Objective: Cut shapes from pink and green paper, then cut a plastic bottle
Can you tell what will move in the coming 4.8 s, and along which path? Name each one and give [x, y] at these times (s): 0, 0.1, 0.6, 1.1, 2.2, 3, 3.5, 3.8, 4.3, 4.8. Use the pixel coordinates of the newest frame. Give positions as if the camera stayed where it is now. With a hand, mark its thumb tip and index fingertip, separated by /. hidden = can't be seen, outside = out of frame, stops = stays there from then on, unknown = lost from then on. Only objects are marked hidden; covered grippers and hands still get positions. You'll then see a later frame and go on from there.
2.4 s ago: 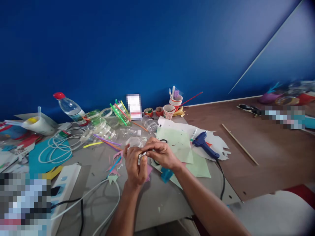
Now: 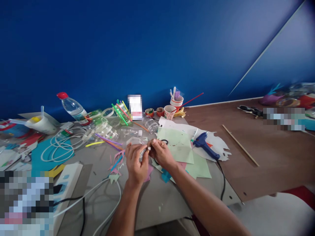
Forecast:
clear plastic bottle section: [134, 141] [134, 141] [134, 141] [134, 141] [134, 141] [136, 147] [130, 144] [141, 144] [144, 143] [131, 143]
small clear plastic piece: [149, 147] [148, 148] [143, 152] [154, 141] hidden hidden hidden hidden hidden hidden
left hand: [146, 150]/[148, 147] [144, 150]/[146, 146] [137, 151]/[141, 154] [118, 151]/[121, 145] [126, 146]/[130, 145] [144, 149]/[142, 145] [125, 146]/[125, 145] [131, 146]/[130, 145] [131, 146]/[130, 138] [120, 146]/[119, 143]
right hand: [152, 139]/[149, 150] [152, 141]/[146, 152] [142, 155]/[136, 150] [156, 137]/[155, 147] [159, 183]/[151, 195] [156, 137]/[153, 137] [153, 152]/[151, 144] [151, 141]/[148, 137] [152, 139]/[147, 137] [153, 146]/[155, 141]

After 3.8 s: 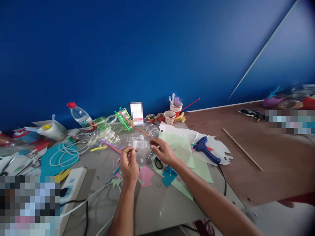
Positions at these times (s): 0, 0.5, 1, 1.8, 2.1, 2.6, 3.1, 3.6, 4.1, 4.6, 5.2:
clear plastic bottle section: [141, 148] [144, 148] [133, 147] [138, 148] [137, 145] [135, 150] [141, 152] [142, 157] [145, 164] [142, 162] [142, 158]
black-handled scissors: [157, 159] [157, 159] [157, 159] [156, 157] [155, 156] [157, 146] [154, 149] [157, 147] [154, 152] [154, 151] [146, 151]
left hand: [133, 150]/[132, 149] [133, 150]/[132, 143] [123, 151]/[122, 148] [128, 150]/[128, 147] [130, 149]/[128, 146] [125, 149]/[125, 146] [130, 148]/[131, 150] [127, 148]/[131, 149] [135, 148]/[139, 154] [128, 146]/[131, 151] [127, 148]/[131, 148]
right hand: [151, 145]/[149, 142] [152, 144]/[148, 141] [155, 150]/[156, 146] [157, 158]/[158, 151] [161, 158]/[160, 154] [160, 145]/[157, 144] [162, 148]/[156, 151] [165, 140]/[155, 148] [161, 147]/[154, 158] [165, 147]/[157, 156] [160, 151]/[152, 153]

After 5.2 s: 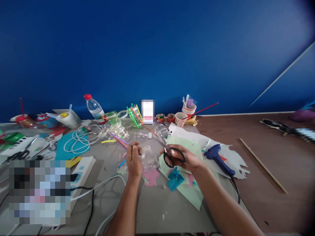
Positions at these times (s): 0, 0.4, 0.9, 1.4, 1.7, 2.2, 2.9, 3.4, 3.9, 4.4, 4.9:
clear plastic bottle section: [150, 157] [155, 164] [170, 163] [164, 162] [150, 151] [147, 156] [147, 156] [146, 157] [147, 157] [146, 155] [146, 154]
black-handled scissors: [168, 151] [162, 149] [172, 140] [171, 141] [169, 157] [166, 160] [167, 159] [164, 159] [162, 159] [160, 159] [158, 160]
left hand: [136, 144]/[139, 145] [141, 147]/[147, 144] [154, 153]/[157, 148] [154, 153]/[155, 151] [140, 147]/[142, 147] [136, 149]/[139, 151] stops
right hand: [170, 152]/[161, 153] [157, 159]/[155, 146] [176, 148]/[165, 142] [169, 147]/[163, 138] [175, 164]/[164, 162] [169, 163]/[164, 170] [174, 160]/[165, 169] [168, 158]/[162, 170] [165, 159]/[160, 169] [162, 158]/[158, 169] [159, 161]/[153, 169]

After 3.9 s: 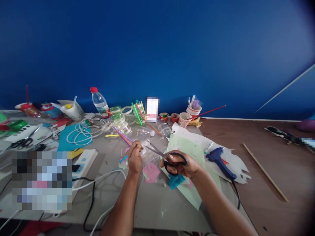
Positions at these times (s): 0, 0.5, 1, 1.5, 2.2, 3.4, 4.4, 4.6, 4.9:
black-handled scissors: [165, 157] [163, 156] [161, 157] [160, 158] [162, 160] [171, 152] stops
left hand: [139, 146]/[141, 149] [138, 146]/[140, 148] [138, 145]/[140, 149] [140, 144]/[142, 149] [139, 144]/[142, 148] [141, 143]/[144, 143] stops
right hand: [169, 157]/[162, 166] [167, 156]/[161, 166] [163, 159]/[156, 166] [156, 165]/[158, 168] [159, 168]/[162, 167] [179, 148]/[173, 163] [175, 143]/[166, 158] [176, 144]/[167, 159] [176, 146]/[170, 159]

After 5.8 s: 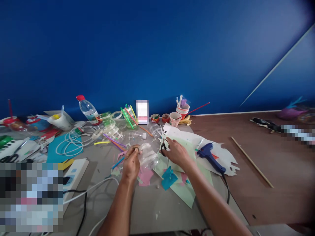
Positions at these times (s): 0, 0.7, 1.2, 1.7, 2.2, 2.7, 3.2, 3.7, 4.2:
clear plastic bottle section: [148, 156] [149, 162] [152, 154] [155, 148] [154, 155] [160, 151] [157, 153] [157, 157] [155, 155]
left hand: [138, 147]/[139, 148] [143, 150]/[142, 143] [142, 149]/[143, 146] [150, 153]/[153, 152] [146, 153]/[148, 154] [136, 146]/[136, 145] [149, 152]/[151, 149] [151, 154]/[153, 156] [148, 153]/[150, 154]
right hand: [163, 150]/[165, 141] [154, 152]/[147, 149] [157, 149]/[153, 151] [154, 152]/[152, 156] [154, 153]/[151, 157] [163, 143]/[160, 146] [157, 149]/[152, 151] [156, 153]/[153, 157] [155, 154]/[152, 158]

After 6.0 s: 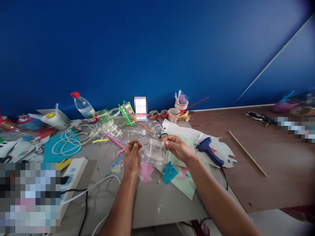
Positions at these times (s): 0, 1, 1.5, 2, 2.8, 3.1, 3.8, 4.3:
clear plastic bottle section: [155, 150] [153, 144] [153, 143] [154, 150] [157, 156] [160, 150] [157, 152] [156, 152]
left hand: [139, 143]/[137, 142] [148, 148]/[149, 144] [148, 149]/[150, 146] [147, 150]/[150, 152] [149, 149]/[150, 151] [145, 147]/[146, 143] [149, 149]/[152, 150] [144, 148]/[147, 148]
right hand: [164, 143]/[163, 144] [157, 143]/[152, 143] [153, 148]/[148, 149] [154, 151]/[150, 155] [157, 148]/[155, 149] [161, 141]/[158, 142] [156, 149]/[151, 152] [156, 148]/[152, 150]

